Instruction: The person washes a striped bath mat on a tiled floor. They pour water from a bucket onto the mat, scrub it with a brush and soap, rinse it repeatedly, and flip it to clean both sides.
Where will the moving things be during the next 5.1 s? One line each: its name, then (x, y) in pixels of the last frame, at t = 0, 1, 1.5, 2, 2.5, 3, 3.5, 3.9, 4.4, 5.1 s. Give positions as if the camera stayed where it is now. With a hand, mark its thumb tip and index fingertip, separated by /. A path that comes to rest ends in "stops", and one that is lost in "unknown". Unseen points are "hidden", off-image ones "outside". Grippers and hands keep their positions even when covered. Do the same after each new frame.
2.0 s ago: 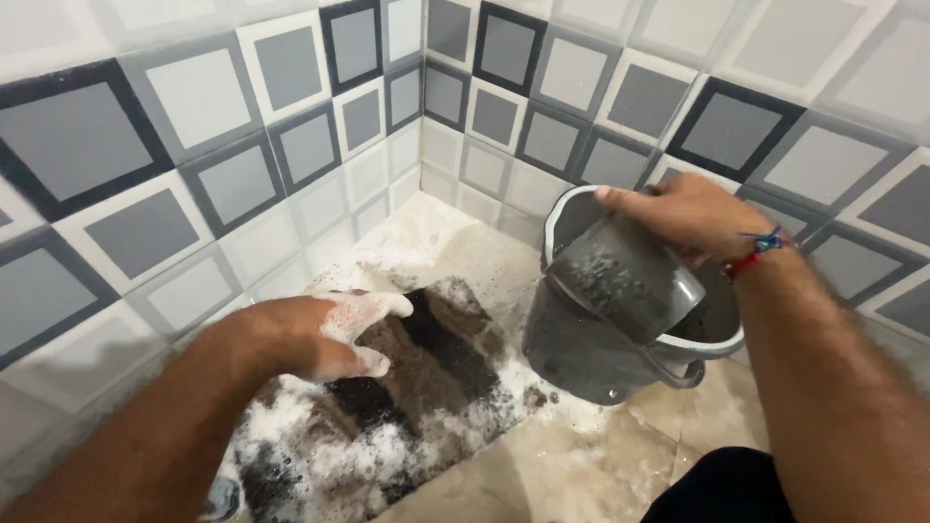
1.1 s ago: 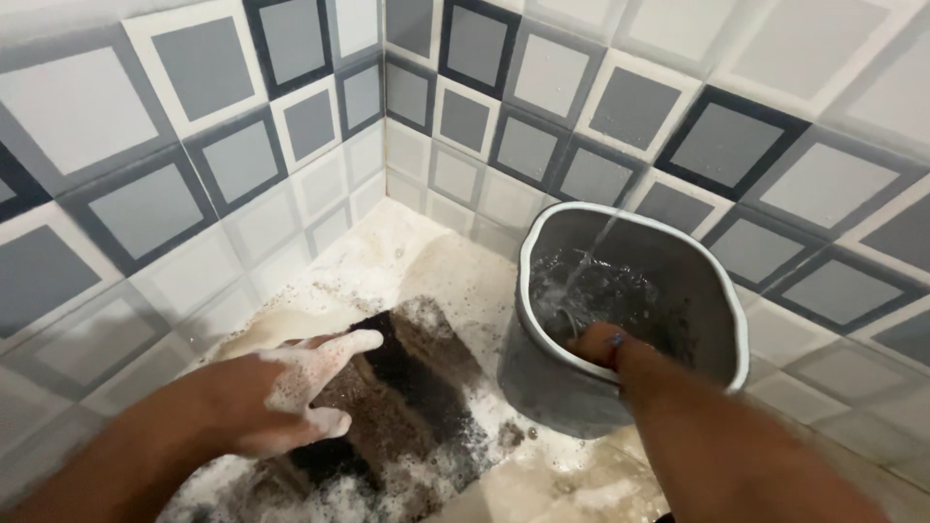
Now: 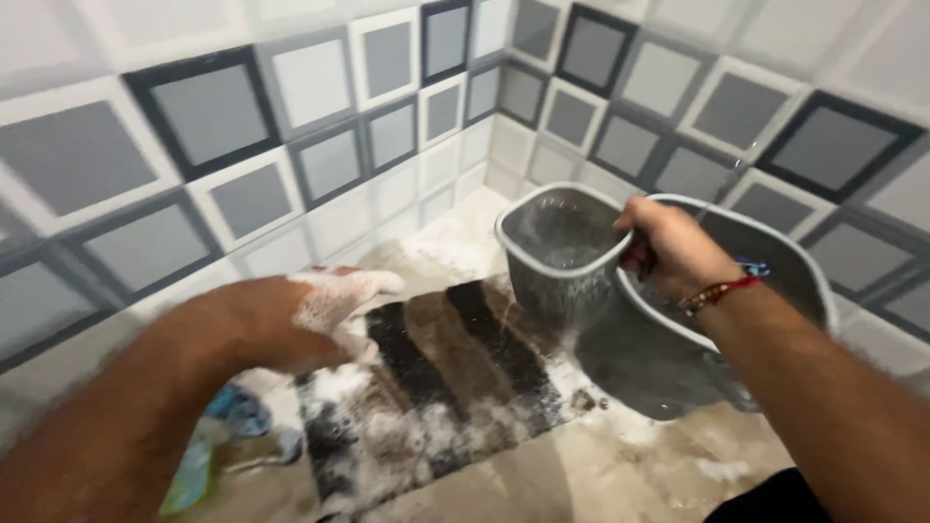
grey plastic mug: (564, 261) (452, 406) (410, 335) (495, 278) (705, 311) (660, 347) (681, 282) (673, 290) (493, 489) (601, 454)
left hand: (363, 357)/(377, 299) (274, 361)/(297, 305) (277, 357)/(289, 307) (357, 338)/(357, 291) (457, 346)/(442, 300) (450, 353)/(438, 307) (459, 348)/(471, 297) (402, 349)/(386, 298) (389, 361)/(375, 309) (383, 360)/(367, 316)
right hand: (625, 215)/(629, 228) (428, 386)/(453, 379) (395, 338)/(415, 319) (488, 257)/(528, 249) (702, 278)/(725, 277) (650, 351)/(667, 355) (746, 265)/(749, 276) (763, 255)/(777, 274) (513, 448)/(509, 465) (607, 414)/(625, 426)

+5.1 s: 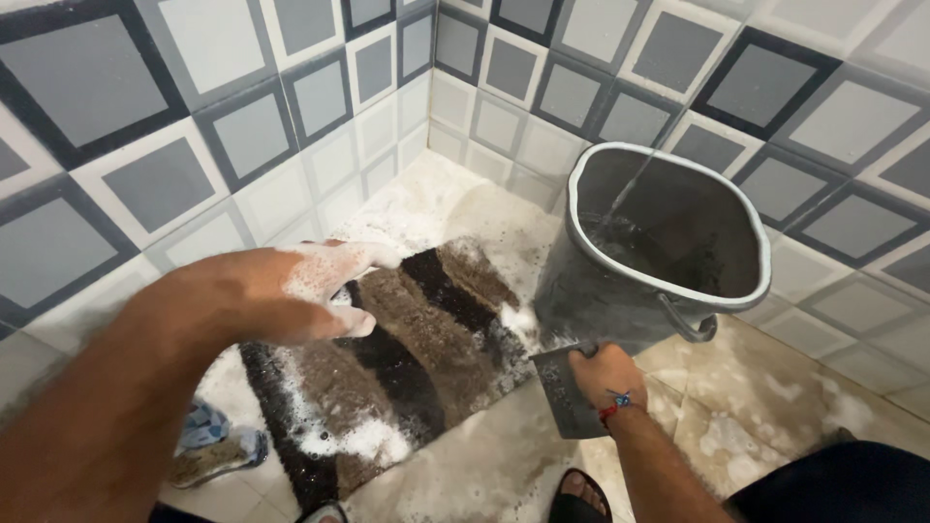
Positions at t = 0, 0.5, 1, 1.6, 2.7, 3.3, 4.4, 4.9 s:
grey plastic mug: (570, 392) (564, 386) (589, 303) (642, 270) (657, 162) (501, 370) (515, 410) (508, 346)
left hand: (342, 327)/(319, 285) (338, 329)/(313, 295) (340, 325)/(312, 297) (376, 325)/(361, 274) (345, 327)/(333, 302) (320, 341)/(312, 284) unknown
right hand: (573, 354)/(590, 363) (560, 345)/(576, 332) (620, 244)/(643, 244) (628, 234)/(657, 252) (744, 142)/(748, 166) (529, 323)/(530, 338) (530, 368)/(542, 391) (480, 277)/(504, 303)

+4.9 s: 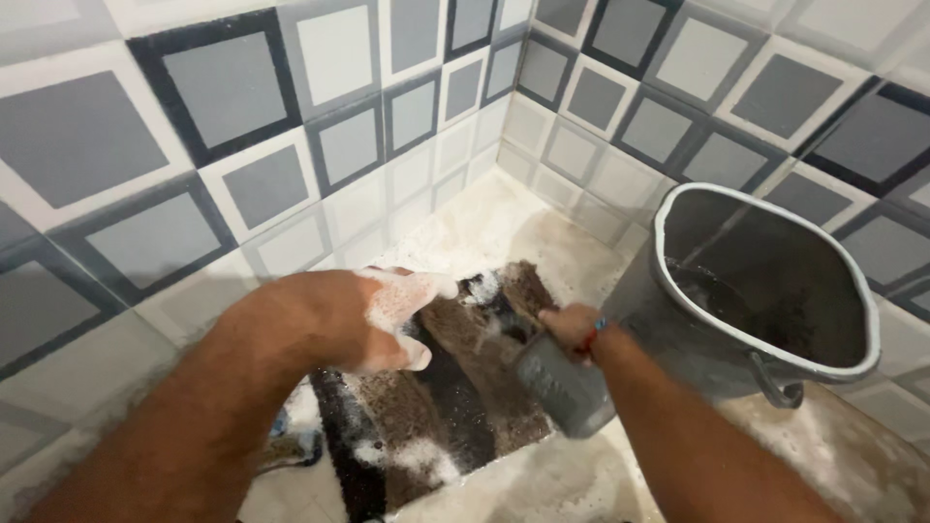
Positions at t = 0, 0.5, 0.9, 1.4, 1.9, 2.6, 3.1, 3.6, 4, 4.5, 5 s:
grey plastic mug: (564, 385) (573, 337) (748, 238) (691, 319) (690, 319) (755, 289) (679, 440) (658, 453) (532, 460) (526, 398) (734, 224)
right hand: (542, 310)/(564, 341) (576, 273)/(586, 299) (843, 183)/(833, 216) (684, 327)/(697, 343) (698, 312)/(697, 330) (876, 253)/(879, 284) (720, 395)/(732, 424) (657, 419)/(665, 438) (515, 457)/(538, 447) (515, 390)/(541, 382) (800, 163)/(797, 208)

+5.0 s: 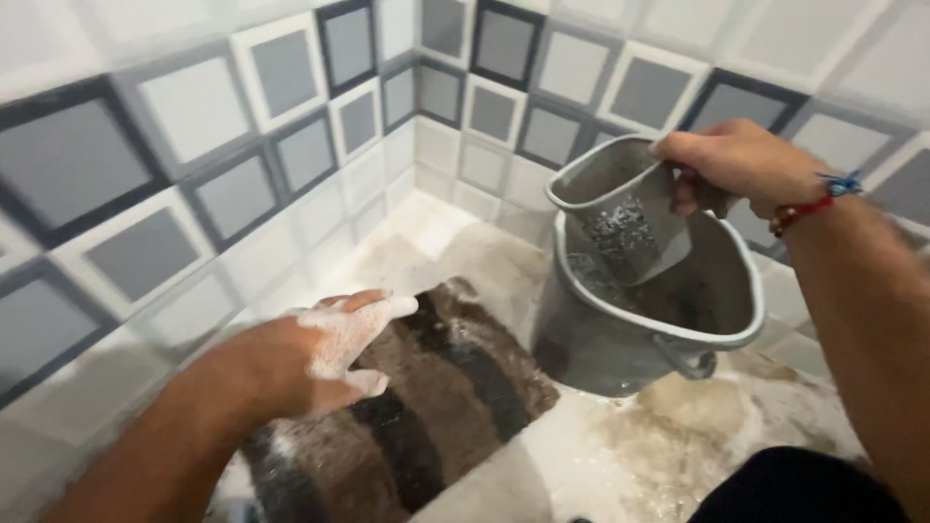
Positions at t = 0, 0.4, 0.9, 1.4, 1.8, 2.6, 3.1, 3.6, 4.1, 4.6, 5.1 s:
grey plastic mug: (622, 211) (637, 303) (601, 291) (614, 219) (499, 254) (368, 365) (367, 403) (333, 343) (464, 234) (649, 399) (685, 394)
left hand: (382, 389)/(384, 294) (399, 373)/(408, 309) (405, 388)/(405, 339) (375, 393)/(401, 319) (311, 406)/(301, 354) (214, 445)/(204, 395) (205, 449)/(201, 400) (212, 449)/(204, 385) (330, 387)/(358, 277) (434, 385)/(466, 291) (398, 392)/(385, 331)
right hand: (663, 147)/(672, 187) (622, 302)/(642, 304) (615, 292)/(616, 312) (683, 181)/(681, 198) (542, 193)/(548, 210) (352, 351)/(365, 339) (336, 411)/(356, 396) (325, 393)/(340, 361) (517, 178)/(525, 222) (654, 350)/(648, 338) (690, 340)/(660, 334)

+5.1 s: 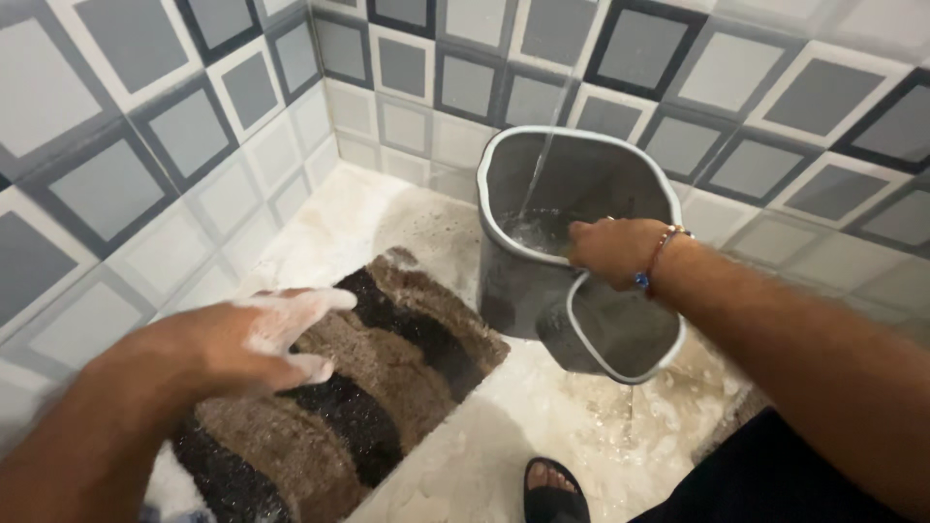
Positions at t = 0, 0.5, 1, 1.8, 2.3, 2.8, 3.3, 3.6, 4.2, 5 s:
grey plastic mug: (616, 325) (662, 331) (686, 306) stops
brown and black striped bath mat: (341, 395) (341, 395) (341, 395) (341, 395) (353, 387) (280, 386) (340, 326) (340, 316) (340, 285) (349, 286)
left hand: (320, 377)/(303, 316) (328, 376)/(347, 311) (339, 369)/(358, 287) (261, 397)/(274, 321) (234, 414)/(227, 355) (234, 421)/(250, 345) (348, 379)/(283, 274) (374, 291)/(285, 233) (301, 240)/(307, 204) (305, 239)/(324, 203)
right hand: (616, 274)/(589, 273) (632, 288)/(606, 285) (704, 261)/(671, 209) (439, 398)/(445, 409) (434, 376)/(432, 396) (361, 289)/(361, 312) (327, 186)/(325, 227) (355, 149)/(342, 194) (382, 140)/(389, 189) (404, 157)/(413, 205)

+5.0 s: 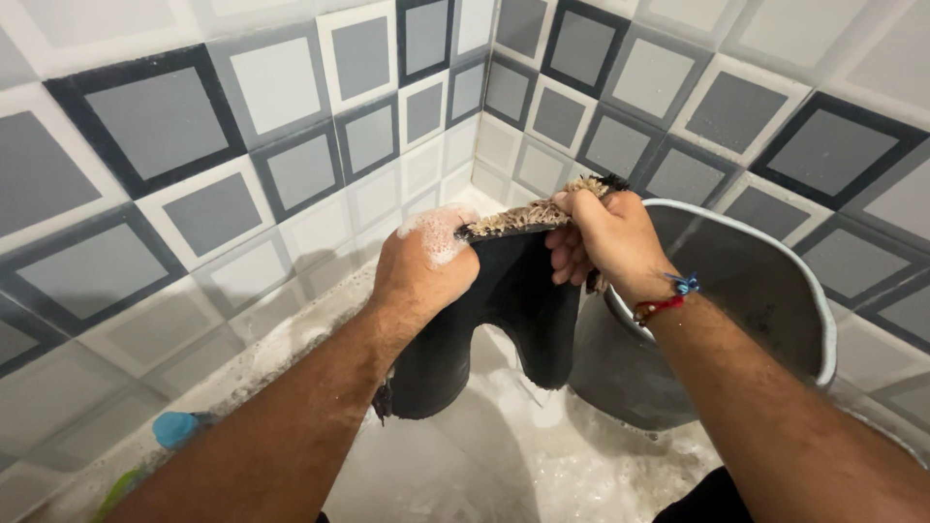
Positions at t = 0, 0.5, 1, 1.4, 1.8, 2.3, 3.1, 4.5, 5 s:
brown and black striped bath mat: (494, 298) (485, 297) (454, 323) (451, 322) (485, 309) (460, 324) (459, 314) (510, 253) (483, 261)
left hand: (455, 246)/(477, 219) (451, 243)/(471, 216) (453, 231)/(471, 208) (465, 248)/(461, 200) (497, 258)/(450, 180) (501, 263)/(482, 251) (487, 204)/(487, 212) (541, 256)/(515, 201) (477, 191)/(474, 187)
right hand: (564, 197)/(557, 242) (561, 195)/(557, 242) (521, 255)/(544, 209) (436, 349)/(473, 246) (511, 297)/(503, 226) (462, 346)/(448, 331) (468, 325)/(463, 233) (573, 234)/(529, 254) (495, 230)/(486, 214)

